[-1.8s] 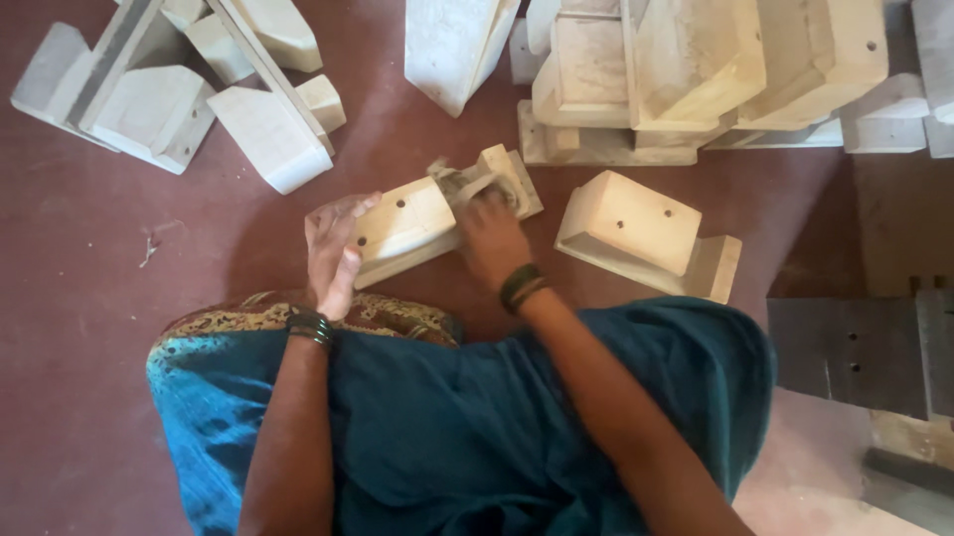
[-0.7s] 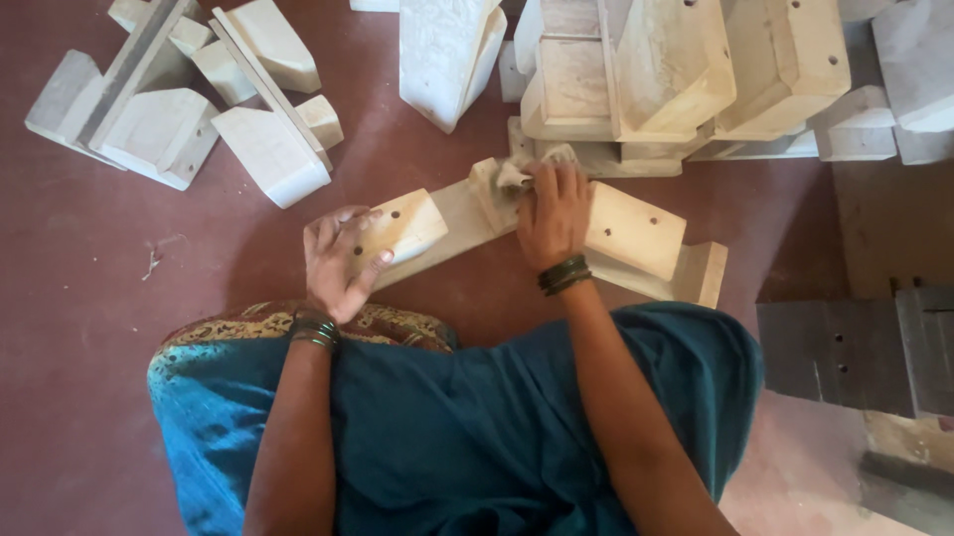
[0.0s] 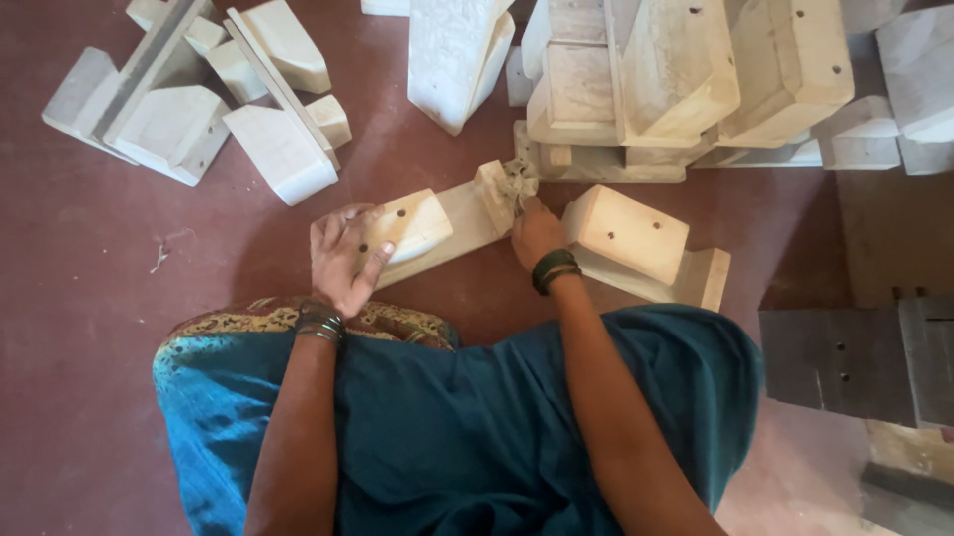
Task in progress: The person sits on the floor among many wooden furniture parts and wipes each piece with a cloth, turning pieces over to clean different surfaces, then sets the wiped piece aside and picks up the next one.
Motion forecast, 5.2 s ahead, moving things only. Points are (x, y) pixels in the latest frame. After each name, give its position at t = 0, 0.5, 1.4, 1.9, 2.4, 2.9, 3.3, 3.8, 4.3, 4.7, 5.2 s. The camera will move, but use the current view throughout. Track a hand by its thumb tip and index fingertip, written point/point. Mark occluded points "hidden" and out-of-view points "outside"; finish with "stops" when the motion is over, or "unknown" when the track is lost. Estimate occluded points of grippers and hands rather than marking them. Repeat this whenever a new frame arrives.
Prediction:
crumpled beige wiping cloth: (519, 180) (484, 192) (452, 167) (441, 190) (378, 214) (409, 219) (426, 218) (403, 265) (451, 250) (468, 212) (460, 228)
left hand: (390, 245)/(379, 211) (383, 243)/(371, 205) (327, 235)/(345, 193) (318, 235)/(340, 190) (319, 237)/(343, 190) (318, 238)/(341, 190) (325, 238)/(345, 190) (326, 237)/(346, 189) (322, 236)/(344, 190) (340, 220)/(330, 200) (344, 218)/(334, 213)
right hand: (520, 212)/(526, 206) (494, 214)/(510, 202) (457, 244)/(444, 191) (462, 233)/(428, 201) (380, 279)/(357, 258) (428, 232)/(414, 209) (430, 239)/(433, 209) (391, 310)/(378, 294) (438, 272)/(438, 261) (479, 214)/(483, 198) (442, 219)/(451, 206)

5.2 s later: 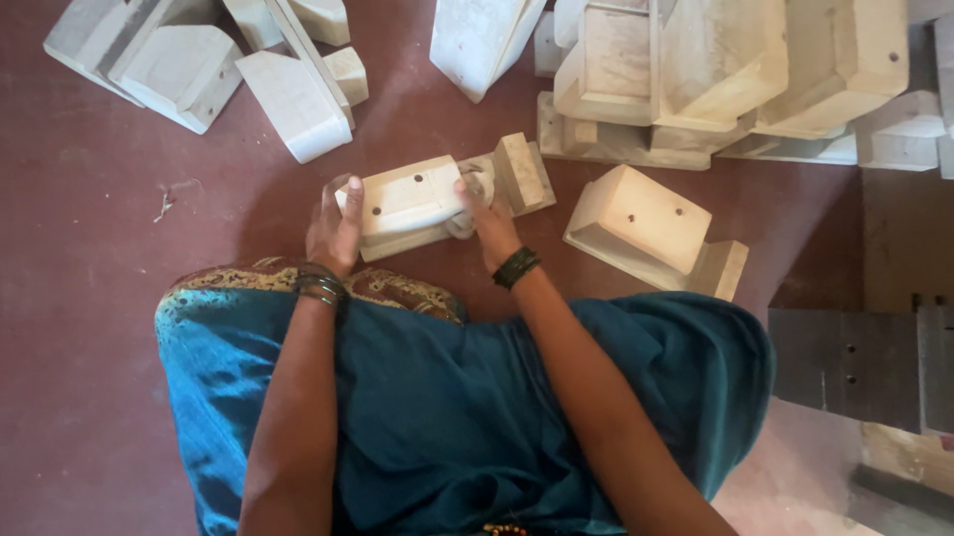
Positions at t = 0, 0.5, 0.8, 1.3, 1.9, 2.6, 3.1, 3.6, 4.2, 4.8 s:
wooden bracket with two blocks on a flat base: (447, 197) (444, 197) (448, 202) (447, 190) (453, 191) (455, 204) (469, 205) (469, 209) stops
crumpled beige wiping cloth: (473, 201) (477, 200) (481, 220) (482, 203) (484, 191) (478, 193) (386, 188) (552, 172) (426, 176) (572, 171)
left hand: (355, 180)/(345, 175) (376, 199)/(359, 175) (372, 201)/(349, 154) (407, 229)/(349, 146) (412, 248)/(335, 144) (418, 268)/(342, 158) (415, 259)/(357, 160) (417, 272)/(363, 160) (412, 273)/(359, 161) (419, 255)/(359, 161)
right hand: (456, 190)/(465, 178) (465, 192)/(460, 180) (469, 210)/(465, 191) (478, 209)/(476, 185) (485, 192)/(482, 177) (477, 187)/(491, 186) (404, 247)/(391, 212) (555, 188)/(555, 175) (456, 221)/(433, 191) (594, 198)/(585, 180)

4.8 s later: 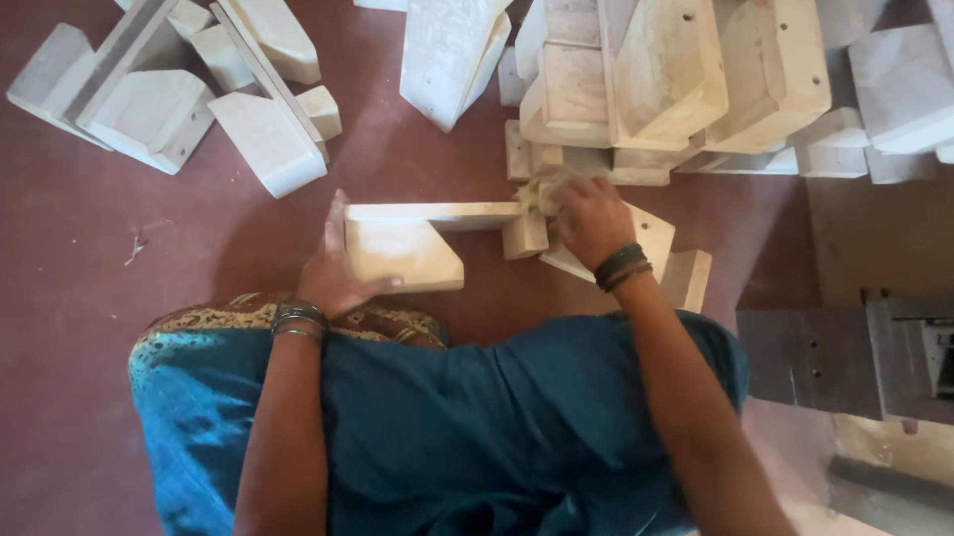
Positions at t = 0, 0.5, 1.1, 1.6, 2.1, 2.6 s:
wooden bracket with two blocks on a flat base: (446, 238) (440, 251) (439, 251) (440, 242) (395, 230) (394, 232)
crumpled beige wiping cloth: (543, 192) (526, 236) (561, 232) (540, 275) (495, 240) (503, 238)
left hand: (399, 282)/(335, 193) (362, 237)/(338, 204) (358, 233)/(342, 206) (347, 221)/(340, 200) (324, 218)/(288, 193) (340, 222)/(286, 191)
right hand: (565, 217)/(555, 200) (534, 253)/(543, 244) (555, 231)/(565, 237) (544, 244)/(544, 243) (496, 252)/(500, 204) (512, 254)/(511, 239)

